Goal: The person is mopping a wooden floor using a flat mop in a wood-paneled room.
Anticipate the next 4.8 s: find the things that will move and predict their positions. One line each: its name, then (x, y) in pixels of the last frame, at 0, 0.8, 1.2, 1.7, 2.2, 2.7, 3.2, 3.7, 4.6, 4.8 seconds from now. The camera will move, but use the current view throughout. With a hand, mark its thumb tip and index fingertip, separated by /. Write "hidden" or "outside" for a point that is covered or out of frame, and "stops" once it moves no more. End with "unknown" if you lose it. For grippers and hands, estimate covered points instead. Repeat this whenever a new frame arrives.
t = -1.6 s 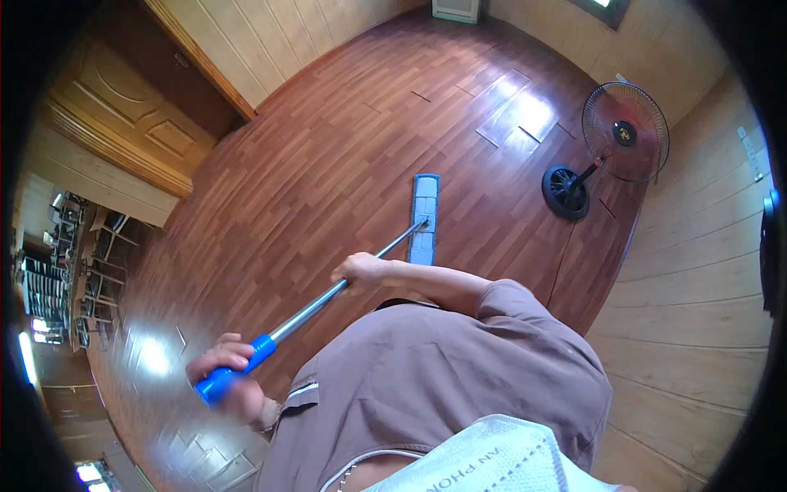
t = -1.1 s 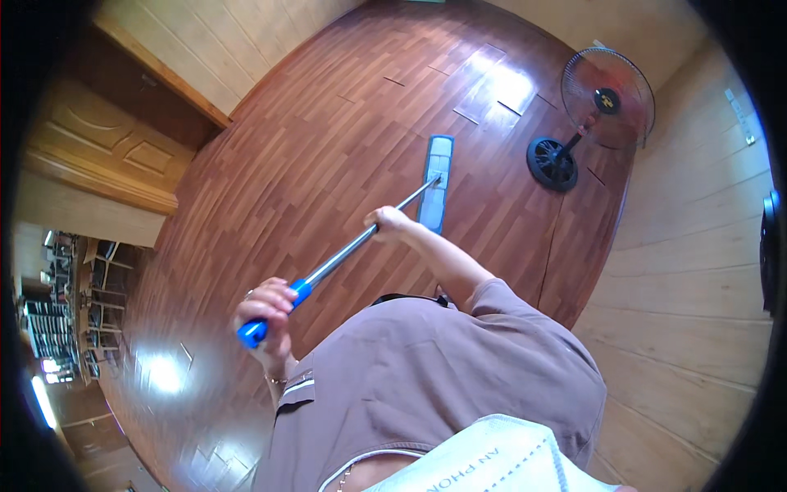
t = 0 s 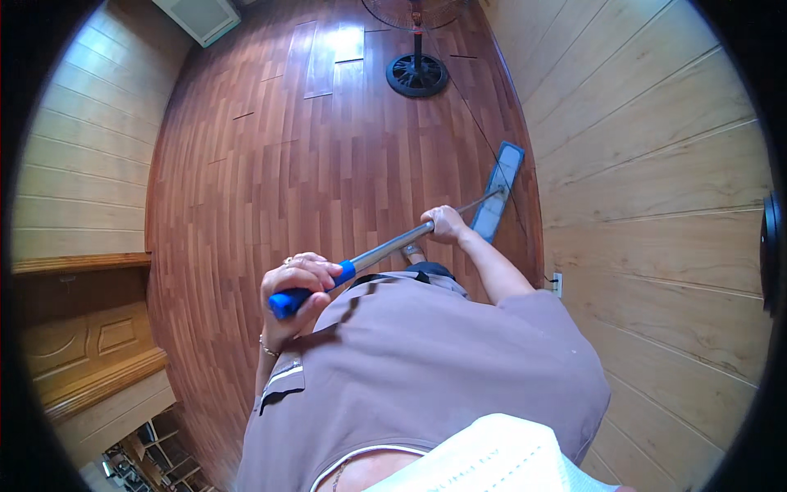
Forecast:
blue flat mop with metal pole: (412, 235) (351, 247) (292, 256) (285, 310) (267, 303) (179, 298) (126, 247) (116, 229) (227, 239) (352, 172)
left hand: (333, 299)/(325, 292) (313, 382)/(289, 371) (331, 350)/(299, 351) (343, 384)/(310, 390) (262, 444)/(238, 426) (90, 401)/(89, 378) (33, 298)/(39, 277) unknown
right hand: (425, 235)/(426, 228) (362, 233)/(377, 227) (313, 250)/(310, 246) (304, 302)/(298, 297) (293, 290)/(292, 287) (226, 285)/(239, 285) (199, 261)/(202, 253) (196, 243)/(202, 237) (311, 245)/(281, 212) (363, 262)/(313, 199)

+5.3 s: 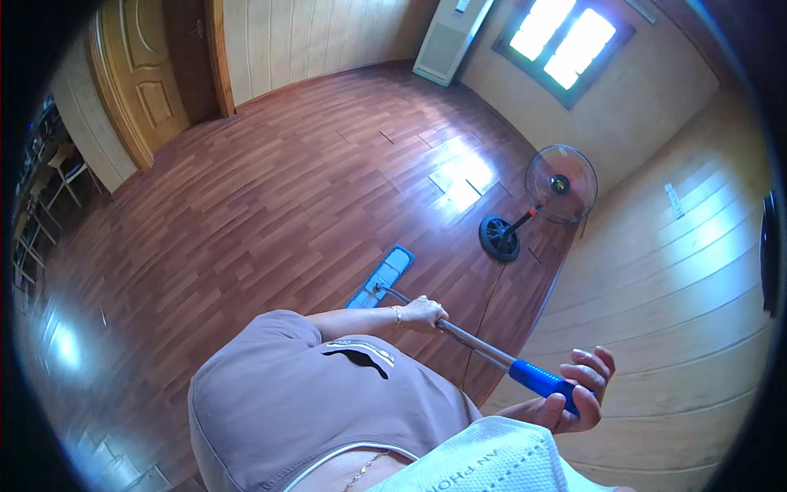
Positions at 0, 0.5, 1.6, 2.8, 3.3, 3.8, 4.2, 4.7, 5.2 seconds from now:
blue flat mop with metal pole: (455, 332) (452, 303) (431, 210) (398, 148) (492, 157) (523, 189) (495, 154) (491, 128) (486, 68)
left hand: (440, 331)/(438, 328) (439, 303)/(435, 300) (396, 258)/(398, 269) (357, 196)/(347, 193) (473, 190)/(471, 184) (507, 222)/(511, 221) (476, 179)/(477, 178) (456, 146)/(454, 146) (450, 100)/(452, 108)
right hand: (561, 400)/(583, 386) (645, 351)/(637, 317) (491, 109)/(479, 113) (479, 98)/(479, 96) (575, 145)/(571, 146) (588, 173)/(588, 168) (564, 144)/(563, 142) (555, 117)/(549, 111) (519, 31)/(511, 29)

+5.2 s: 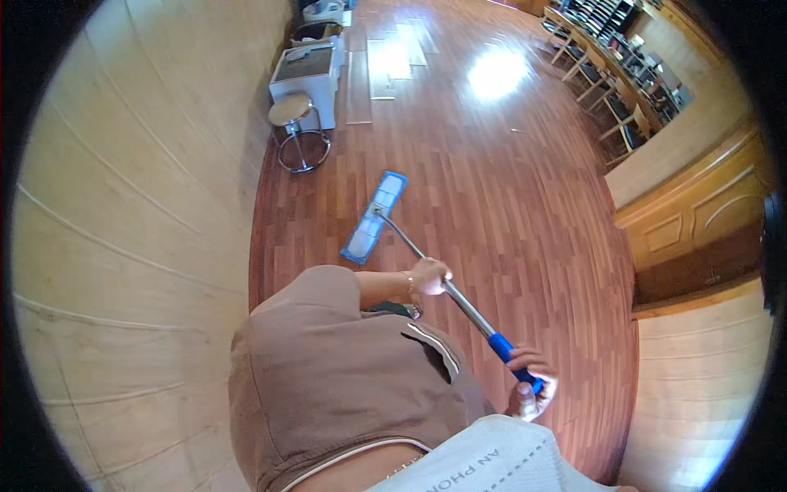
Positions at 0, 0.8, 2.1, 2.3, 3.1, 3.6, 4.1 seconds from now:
blue flat mop with metal pole: (456, 295) (441, 244) (468, 203) (432, 175) (419, 147) (420, 142) (405, 133)
left hand: (451, 288)/(439, 284) (425, 243)/(417, 244) (477, 223)/(477, 216) (444, 209)/(451, 203) (370, 92)/(374, 92) (369, 82)/(381, 83) (368, 64)/(378, 63)
right hand: (522, 393)/(530, 369) (509, 269)/(506, 257) (432, 196)/(437, 177) (363, 145)/(370, 127) (425, 170)/(429, 170) (434, 174)/(436, 181) (423, 179)/(418, 185)

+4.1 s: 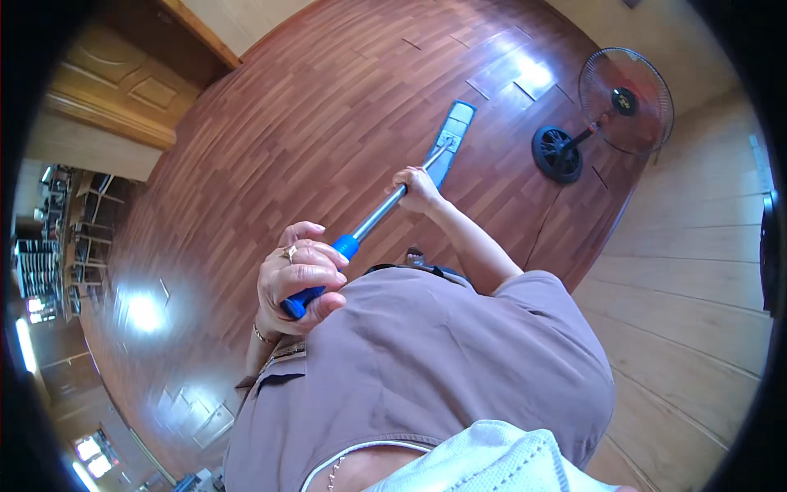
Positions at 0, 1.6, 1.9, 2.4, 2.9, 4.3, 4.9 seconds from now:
blue flat mop with metal pole: (391, 202) (401, 174) (401, 180) (377, 190) (378, 208) (412, 154) (395, 147)
left hand: (352, 306)/(338, 282) (385, 248)/(379, 245) (436, 254)/(434, 254) (465, 194)/(447, 190) (466, 183)/(446, 177) (412, 211)/(403, 204) (452, 171)/(444, 172)
right hand: (389, 193)/(401, 193) (403, 163)/(411, 159) (391, 170)/(392, 163) (361, 209)/(360, 196) (369, 236)/(366, 230) (411, 143)/(413, 138) (377, 154)/(373, 141)

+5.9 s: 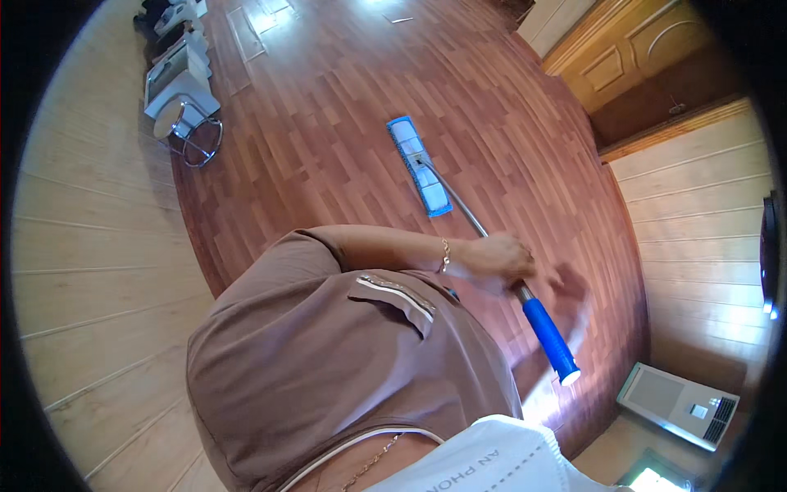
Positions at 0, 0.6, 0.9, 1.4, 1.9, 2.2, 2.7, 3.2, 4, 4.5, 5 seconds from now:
blue flat mop with metal pole: (477, 228) (477, 249) (494, 238) (535, 212) (552, 236) (564, 241) (564, 265) (551, 218) (384, 64) (484, 69) (413, 82)
left hand: (511, 292)/(512, 282) (463, 237)/(461, 234) (472, 230)/(462, 230) (463, 204)/(460, 201) (482, 236)/(482, 234) (502, 249)/(499, 242) (498, 259)/(497, 258) (471, 233)/(467, 234) (349, 105)/(346, 104) (454, 99)/(453, 100) (422, 157)/(426, 156)
right hand: (560, 288)/(562, 270) (516, 381)/(538, 360) (595, 373)/(607, 335) (672, 262)/(671, 251) (707, 270)/(700, 271) (738, 323)/(724, 306) (708, 329)/(707, 313) (681, 211)/(675, 209) (508, 35)/(514, 35) (583, 73)/(582, 67) outside

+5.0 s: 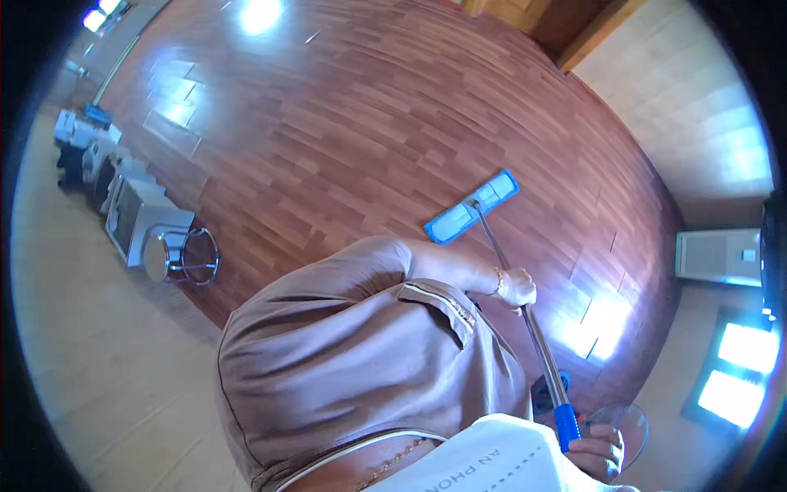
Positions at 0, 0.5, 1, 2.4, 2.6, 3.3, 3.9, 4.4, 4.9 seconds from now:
blue flat mop with metal pole: (531, 320) (531, 311) (510, 264) (662, 341) (627, 363) (516, 375) (495, 261) (495, 243) (519, 244)
left hand: (518, 308)/(519, 303) (514, 289)/(514, 287) (482, 237)/(477, 226) (593, 298)/(579, 301) (590, 418)/(580, 393) outside (442, 316)/(456, 298) (440, 244)/(451, 236) (499, 308)/(500, 300)
right hand: (560, 464)/(570, 460) (556, 449)/(563, 434) (563, 353)/(564, 353) (711, 442)/(720, 429) (608, 450)/(606, 447) (466, 349)/(469, 338) (483, 250)/(492, 255) (502, 245)/(504, 244) (506, 224)/(505, 221)

